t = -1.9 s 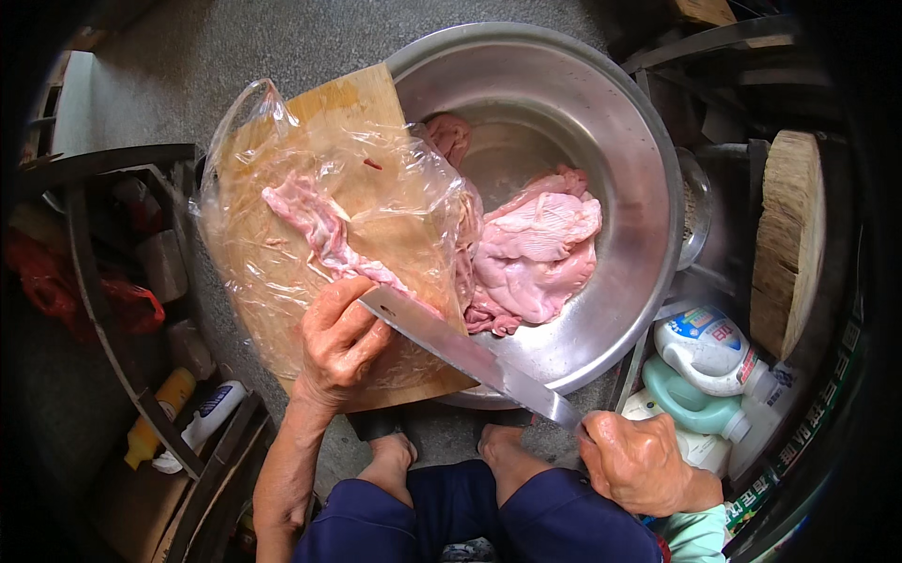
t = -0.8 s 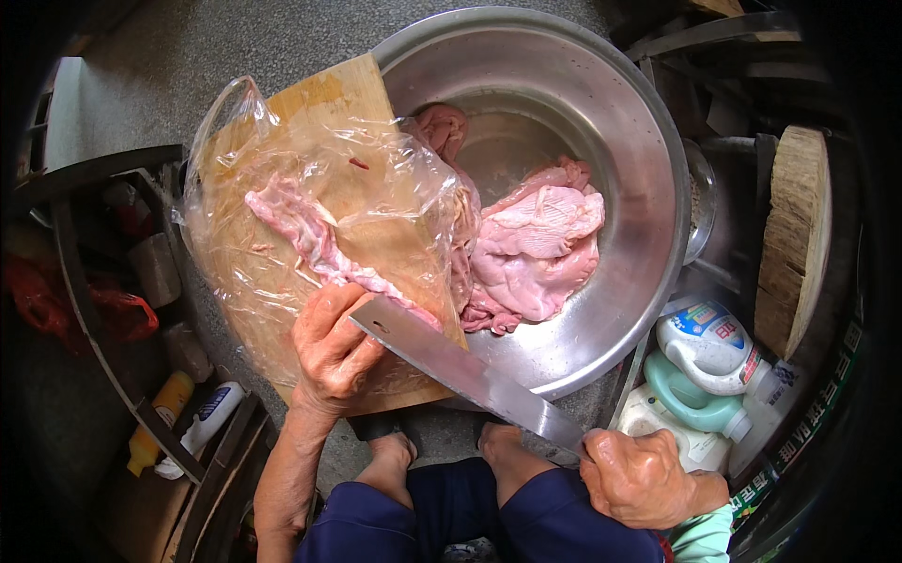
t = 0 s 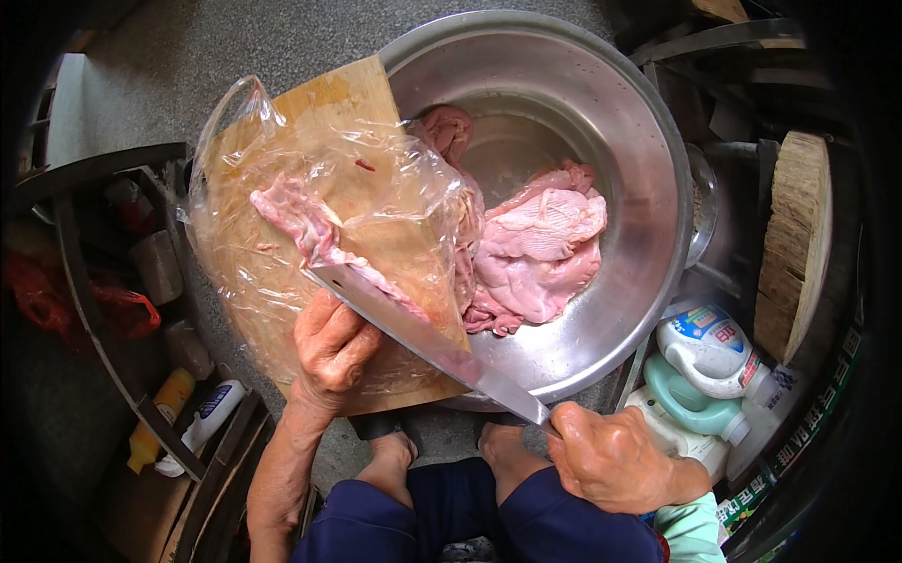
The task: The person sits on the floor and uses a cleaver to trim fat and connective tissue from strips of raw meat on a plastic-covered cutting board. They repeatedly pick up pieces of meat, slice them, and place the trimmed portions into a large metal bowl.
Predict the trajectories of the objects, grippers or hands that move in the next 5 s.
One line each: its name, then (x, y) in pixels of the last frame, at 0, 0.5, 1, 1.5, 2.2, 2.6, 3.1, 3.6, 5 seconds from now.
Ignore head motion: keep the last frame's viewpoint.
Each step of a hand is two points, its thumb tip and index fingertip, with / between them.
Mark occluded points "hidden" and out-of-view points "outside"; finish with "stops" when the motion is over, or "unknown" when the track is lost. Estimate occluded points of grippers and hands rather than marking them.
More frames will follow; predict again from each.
steel cleaver: (434, 346) (440, 341) (434, 338) (516, 289) (495, 320) (549, 259) (546, 225) (549, 222) (534, 193)
long pink strip of raw meat: (330, 253) (340, 246) (334, 245) (328, 253) (329, 254) (323, 249) (332, 266) (336, 275) (574, 329)
left hand: (372, 345)/(383, 313) (370, 330)/(377, 301) (384, 324)/(384, 302) (375, 317)/(371, 296) (383, 313)/(382, 288) (353, 295)/(358, 274) (372, 295)/(365, 276) (381, 302)/(380, 293) (534, 376)/(561, 335)
right hand: (554, 439)/(566, 436) (542, 436)/(556, 432) (549, 428)/(557, 424) (589, 416)/(608, 418) (577, 428)/(592, 425) (595, 389)/(606, 383) (579, 317)/(595, 303) (525, 321)/(546, 292) (646, 203)/(630, 219)

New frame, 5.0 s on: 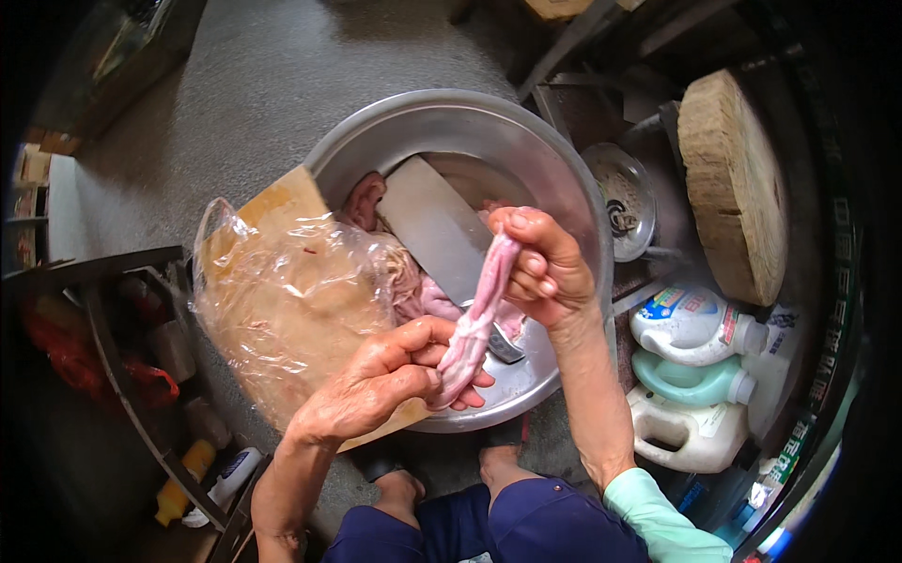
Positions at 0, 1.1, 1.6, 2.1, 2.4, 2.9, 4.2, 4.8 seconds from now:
long pink strip of raw meat: (472, 331) (458, 339) (446, 335) (448, 336) (440, 339) (455, 347) (459, 355) (450, 348)
left hand: (442, 373)/(469, 340) (450, 358)/(457, 335) (449, 362)/(463, 347) (451, 362)/(467, 367) (447, 365)/(464, 368) (463, 384)/(472, 394) (458, 388)/(465, 399) (451, 402)/(463, 410)
right hand: (511, 214)/(500, 232) (469, 346)/(452, 308) (453, 351)/(453, 309) (457, 341)/(451, 310) (450, 348)/(438, 319) (454, 335)/(449, 311) (461, 343)/(453, 320) (457, 345)/(450, 330)

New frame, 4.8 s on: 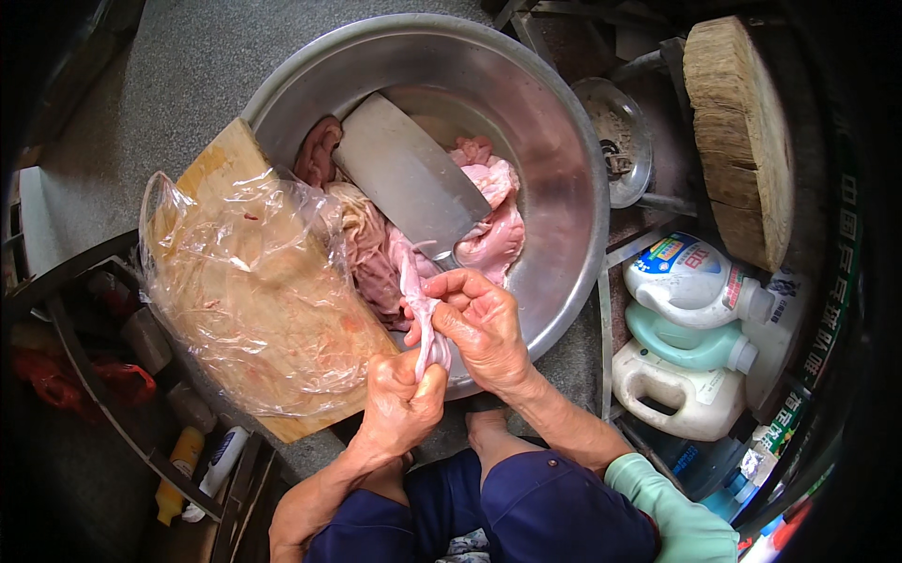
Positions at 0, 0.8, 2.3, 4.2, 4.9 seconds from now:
long pink strip of raw meat: (423, 312) (442, 308) (418, 294) (434, 288) (432, 278)
left hand: (428, 373)/(442, 382) (454, 386)/(460, 401) (415, 310)/(434, 324) (429, 319)/(454, 302) (429, 327)/(448, 330)
right hand: (429, 310)/(422, 292) (462, 287)/(417, 264) (406, 246)/(430, 218) (447, 304)/(417, 263) (445, 286)/(435, 260)

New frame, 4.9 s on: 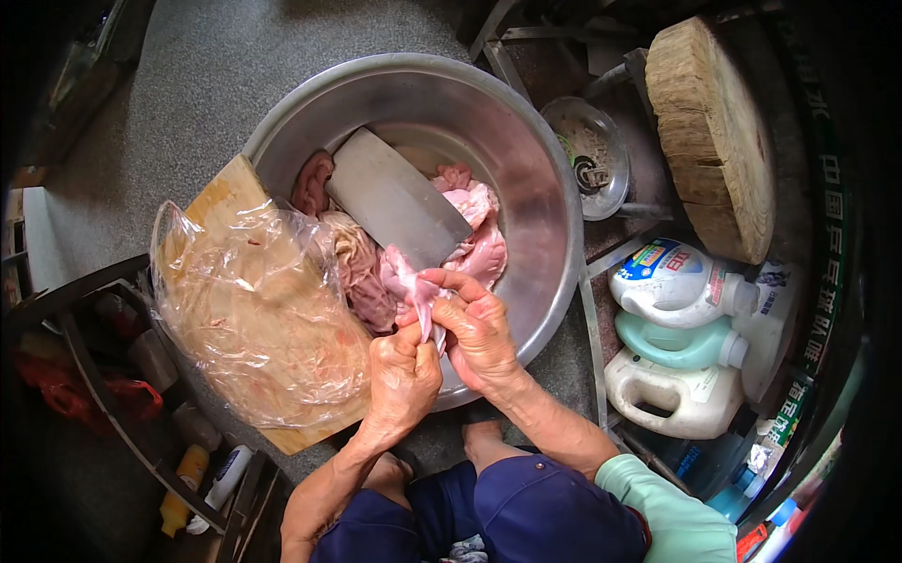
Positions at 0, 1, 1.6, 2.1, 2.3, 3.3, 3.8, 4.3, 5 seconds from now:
long pink strip of raw meat: (419, 294) (417, 326) (447, 340) (458, 309) (446, 314) (429, 314) (443, 301) (430, 311) (436, 326)
left hand: (418, 340)/(436, 342) (437, 361)/(438, 373) (440, 353)/(457, 366) (433, 359)/(452, 369) (440, 365)/(456, 373) (437, 367)/(447, 385) (436, 370)/(440, 340) (427, 339)/(441, 328) (440, 342)/(457, 344)
right hand: (430, 301)/(420, 278) (414, 320)/(404, 277) (483, 302)/(463, 325) (448, 327)/(432, 321) (446, 323)/(430, 321) (438, 308)/(418, 287) (448, 312)/(478, 259) (435, 327)/(415, 285) (423, 329)/(404, 304)

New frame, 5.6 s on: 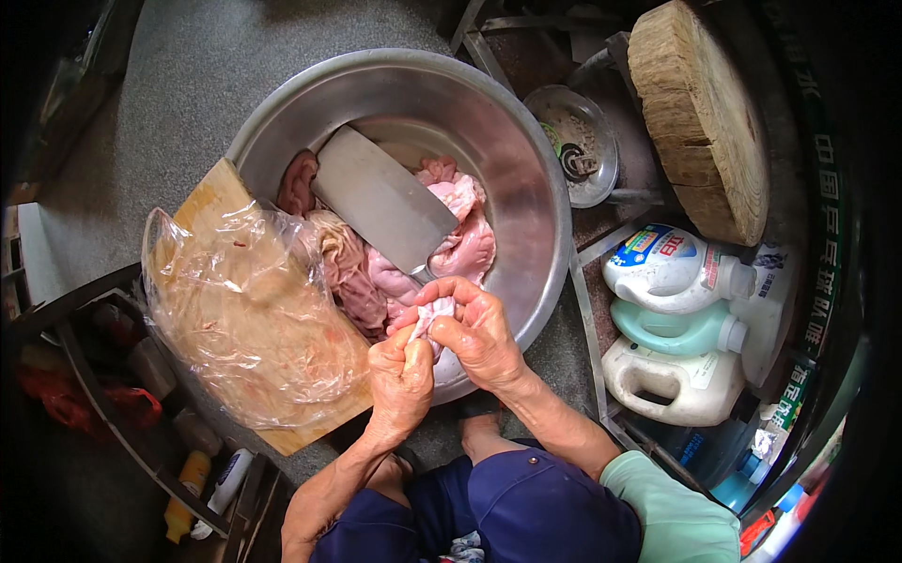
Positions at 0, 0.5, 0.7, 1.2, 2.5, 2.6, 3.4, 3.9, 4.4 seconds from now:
long pink strip of raw meat: (434, 315) (438, 320) (435, 325) (434, 325) (406, 312) (410, 318) (395, 326) (295, 359) (252, 318)
left hand: (420, 336)/(439, 339) (426, 346)/(445, 352) (425, 348)/(441, 360) (416, 340)/(432, 359) (406, 345)/(419, 331) (408, 348)/(419, 334) (374, 341)/(381, 336) (261, 372)/(272, 368) (267, 343)/(266, 296)
right hand: (428, 323)/(419, 299) (439, 313)/(433, 296) (436, 298)/(438, 285) (438, 284)/(437, 282) (412, 325)/(410, 314) (414, 319)/(414, 309) (404, 280)/(387, 265) (335, 338)/(341, 327) (220, 264)/(230, 227)

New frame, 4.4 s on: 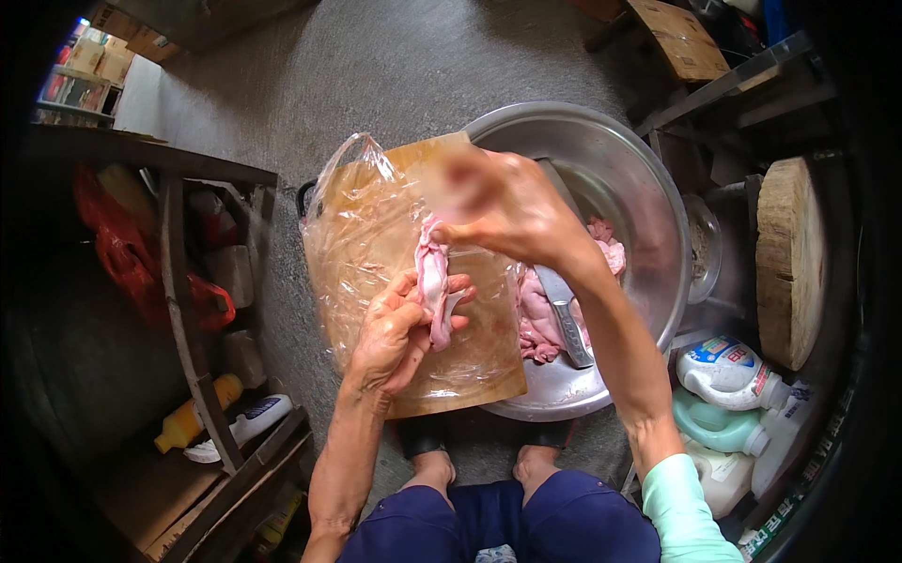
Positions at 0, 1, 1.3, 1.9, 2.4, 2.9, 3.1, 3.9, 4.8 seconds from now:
long pink strip of raw meat: (433, 279) (447, 272) (446, 275) (450, 280) stops
left hand: (432, 308)/(441, 266) (454, 315)/(454, 284) (444, 303)/(449, 281) (470, 338)/(454, 295) (463, 329)/(448, 300) (478, 350)/(469, 317) (471, 348)/(464, 317) (466, 352)/(471, 323) (466, 351)/(469, 324)
right hand: (442, 217)/(455, 191) (478, 329)/(481, 314) (473, 343)/(468, 328) (490, 348)/(481, 330) (487, 337)/(493, 316) (483, 336)/(480, 339) (501, 321)/(493, 312) (503, 327)/(490, 315) (479, 353)/(482, 308)

